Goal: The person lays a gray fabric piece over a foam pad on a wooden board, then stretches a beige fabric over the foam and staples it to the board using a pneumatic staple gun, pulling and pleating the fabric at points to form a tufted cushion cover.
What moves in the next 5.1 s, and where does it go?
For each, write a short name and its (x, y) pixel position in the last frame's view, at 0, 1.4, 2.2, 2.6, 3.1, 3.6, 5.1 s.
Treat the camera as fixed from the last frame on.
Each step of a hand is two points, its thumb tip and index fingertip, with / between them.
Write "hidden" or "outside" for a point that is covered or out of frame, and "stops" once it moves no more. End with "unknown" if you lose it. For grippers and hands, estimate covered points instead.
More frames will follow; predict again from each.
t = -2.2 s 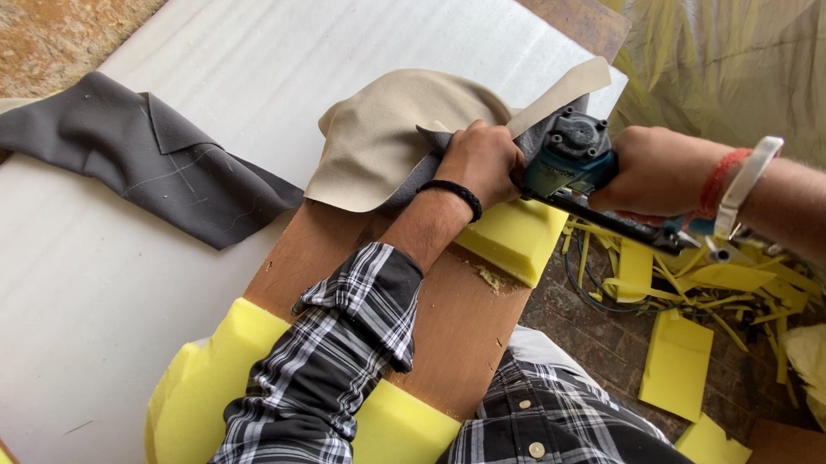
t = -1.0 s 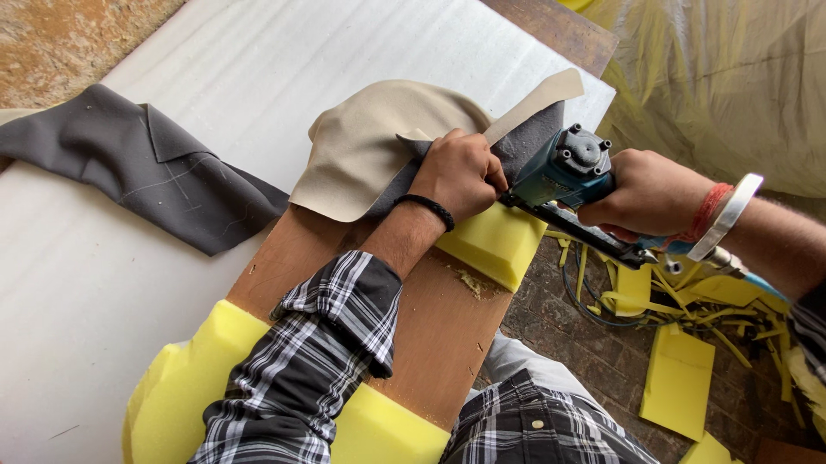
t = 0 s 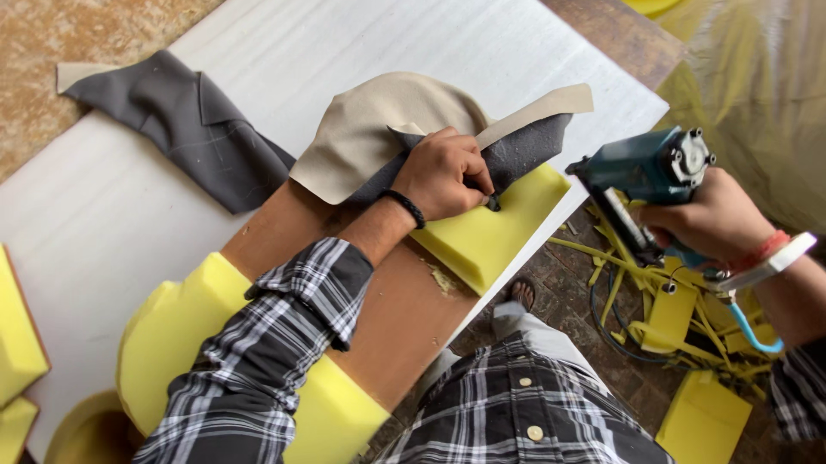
blue pneumatic staple gun: (652, 187) (542, 107) stops
beige fabric with gray backing: (400, 129) (422, 148) (424, 173) (433, 178) (448, 189) (419, 190) (431, 199)
left hand: (480, 195)/(483, 194) (402, 219)/(408, 208) (415, 290)/(439, 275) (458, 315)/(463, 302) (448, 140)/(396, 104) (428, 139)/(378, 109) (352, 182)/(315, 162)
right hand: (635, 215)/(648, 218) (581, 141)/(571, 131) (514, 225)/(508, 232) (534, 239)/(515, 234) (301, 42)/(300, 76) (278, 77)/(292, 89) (461, 184)/(445, 181)

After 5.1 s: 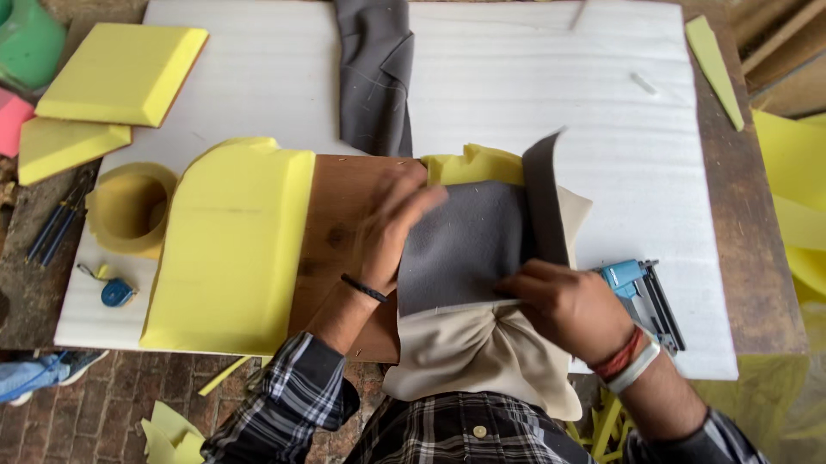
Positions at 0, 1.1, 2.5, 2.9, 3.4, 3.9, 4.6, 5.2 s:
beige fabric with gray backing: (475, 290) (486, 307) (494, 283) stops
left hand: (434, 225)/(421, 192) (426, 211)/(433, 200) (148, 211)/(147, 207) (184, 252)/(184, 248) (228, 202)/(232, 204) (215, 218)/(219, 216) (202, 152)/(204, 150) (221, 126)/(214, 129)
right hand: (508, 301)/(499, 287) (517, 226)/(518, 213) (267, 277)/(241, 249) (195, 257)/(187, 240) (212, 254)/(203, 248) (195, 267)/(189, 260) (205, 256)/(193, 248) (213, 261)/(199, 250)

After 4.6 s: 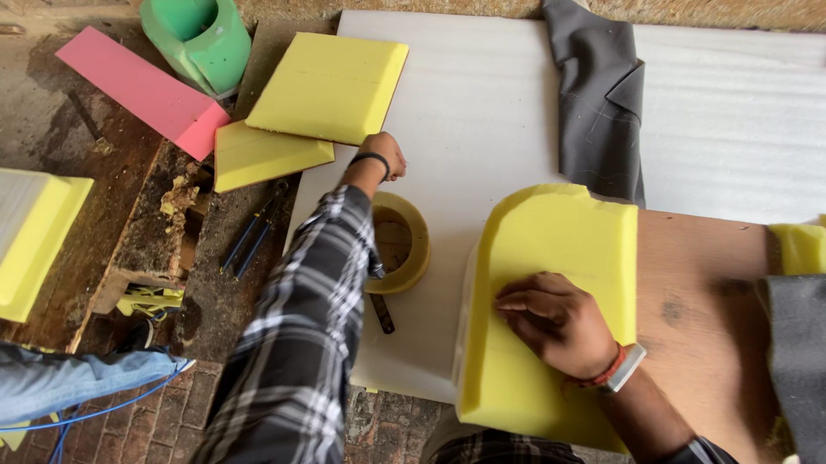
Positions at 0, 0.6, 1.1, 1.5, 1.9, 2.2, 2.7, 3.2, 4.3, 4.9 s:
beige fabric with gray backing: (800, 361) (800, 361) (800, 361) (800, 361) (819, 391) outside outside outside outside outside
small tufting button: hidden hidden (702, 371) outside outside hidden hidden hidden hidden hidden
left hand: (405, 175)/(406, 172) (439, 151)/(426, 152) (714, 374)/(672, 351) outside outside outside outside outside outside outside
right hand: (509, 317)/(500, 308) (511, 322)/(501, 310) (701, 384)/(708, 367) outside outside outside outside outside outside outside

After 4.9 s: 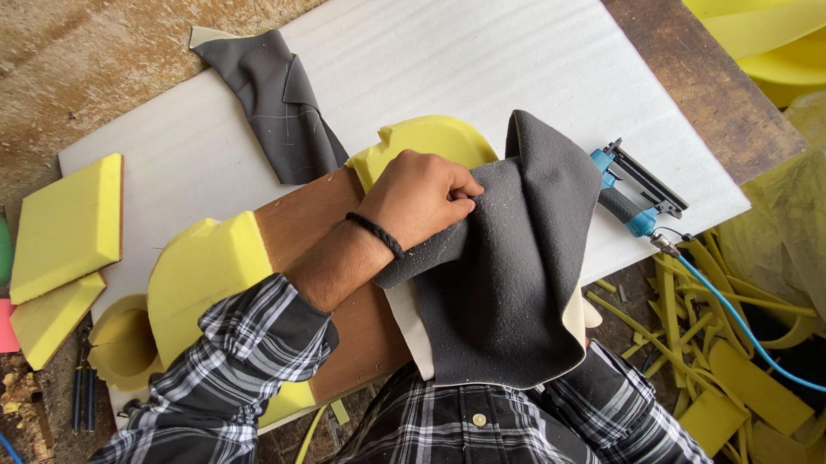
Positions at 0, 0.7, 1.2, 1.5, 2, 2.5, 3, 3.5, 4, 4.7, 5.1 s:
blue pneumatic staple gun: (632, 192) (632, 192) (632, 192) (632, 192) (632, 192) (632, 192) (610, 175) (518, 168) (535, 170) (525, 165) (518, 165)
beige fabric with gray backing: (503, 264) (471, 268) (460, 245) (462, 248) (457, 244) (471, 235) (467, 233) (464, 260) (466, 260) stops
left hand: (474, 201)/(478, 188) (468, 160)/(457, 146) (435, 150)/(434, 142) (438, 155)/(440, 146) (439, 159)/(443, 156) (430, 159)/(430, 157) (428, 158)/(429, 154) (443, 167)/(445, 156) (460, 163)/(467, 156) (465, 123)/(483, 119) (466, 121)/(486, 112)
right hand: (509, 266)/(506, 248) (460, 165)/(475, 93) (435, 168)/(442, 155) (437, 169)/(443, 163) (442, 169)/(446, 162) (589, 127)/(579, 125) (594, 202)/(640, 173) (516, 214)/(536, 225) (521, 210)/(528, 205) (516, 205)/(525, 213) (516, 199)/(522, 210)

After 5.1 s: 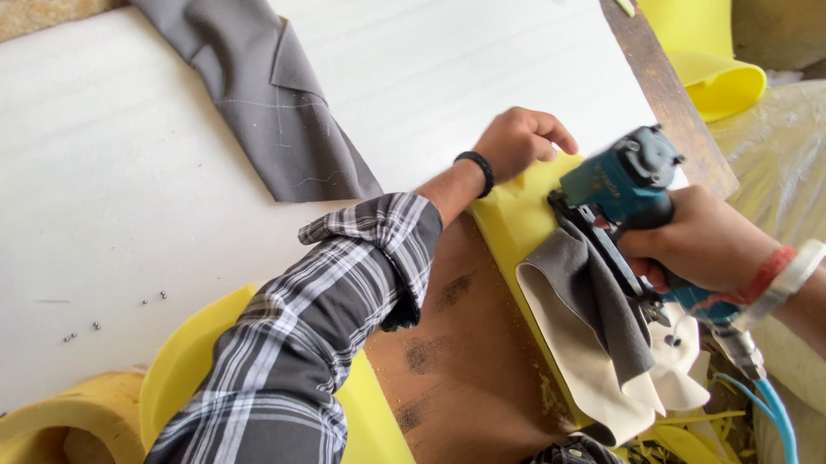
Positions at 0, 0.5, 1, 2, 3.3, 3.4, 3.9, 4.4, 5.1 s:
blue pneumatic staple gun: (625, 213) (645, 211) (658, 230) (648, 222) (642, 231) (646, 230) (654, 228) (611, 170) (691, 188)
beige fabric with gray backing: (600, 322) (603, 324) (596, 326) (609, 347) (605, 357) (604, 357) (592, 342) (568, 290) (563, 272)
left hand: (548, 153)/(570, 146) (564, 219)/(571, 163) (554, 215)/(561, 206) (543, 170)/(575, 165) (521, 276)/(517, 280) (523, 275)/(516, 278) (511, 249)/(544, 240) (492, 225)/(513, 227) (513, 258)/(492, 221)
right hand: (624, 248)/(635, 261) (634, 249)/(638, 251) (642, 275)/(654, 279) (641, 274)/(634, 267) (634, 274)/(649, 289) (632, 269)/(648, 285) (655, 270)/(665, 272) (606, 198)/(613, 157) (556, 122)/(546, 109)

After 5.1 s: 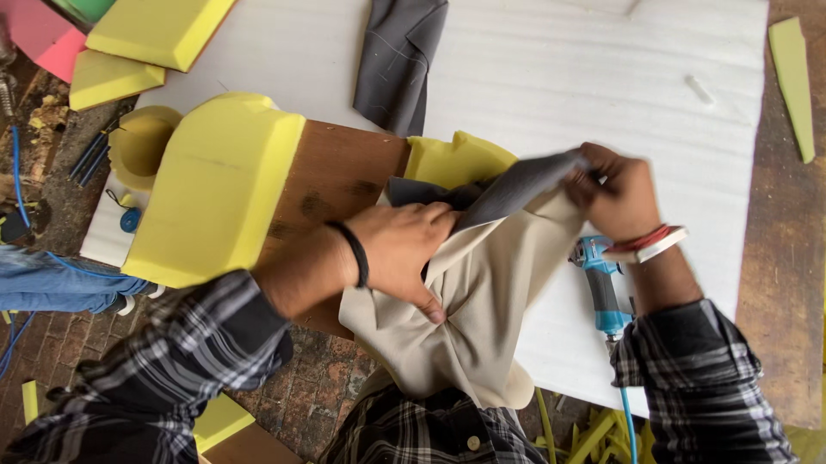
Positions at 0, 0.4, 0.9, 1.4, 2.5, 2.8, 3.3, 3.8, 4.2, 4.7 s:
beige fabric with gray backing: (471, 284) (465, 244) (465, 241) (492, 247) (457, 235) (458, 235) (454, 238) (453, 222) (462, 226) (467, 234)
left hand: (434, 234)/(440, 200) (445, 71)/(422, 39) (423, 189)/(397, 197) (398, 185)/(368, 200) (418, 180)/(410, 175) (424, 210)/(423, 197) (432, 202)/(430, 188) (407, 205)/(405, 195) (417, 204)/(417, 202) (413, 204)/(405, 187)
right hand: (560, 176)/(557, 162) (615, 140)/(588, 145) (544, 246)/(544, 241) (626, 244)/(645, 246) (474, 151)/(482, 112) (456, 153)/(468, 119) (463, 197)/(458, 182) (449, 252)/(461, 249) (435, 274)/(439, 270) (439, 278)/(447, 267)

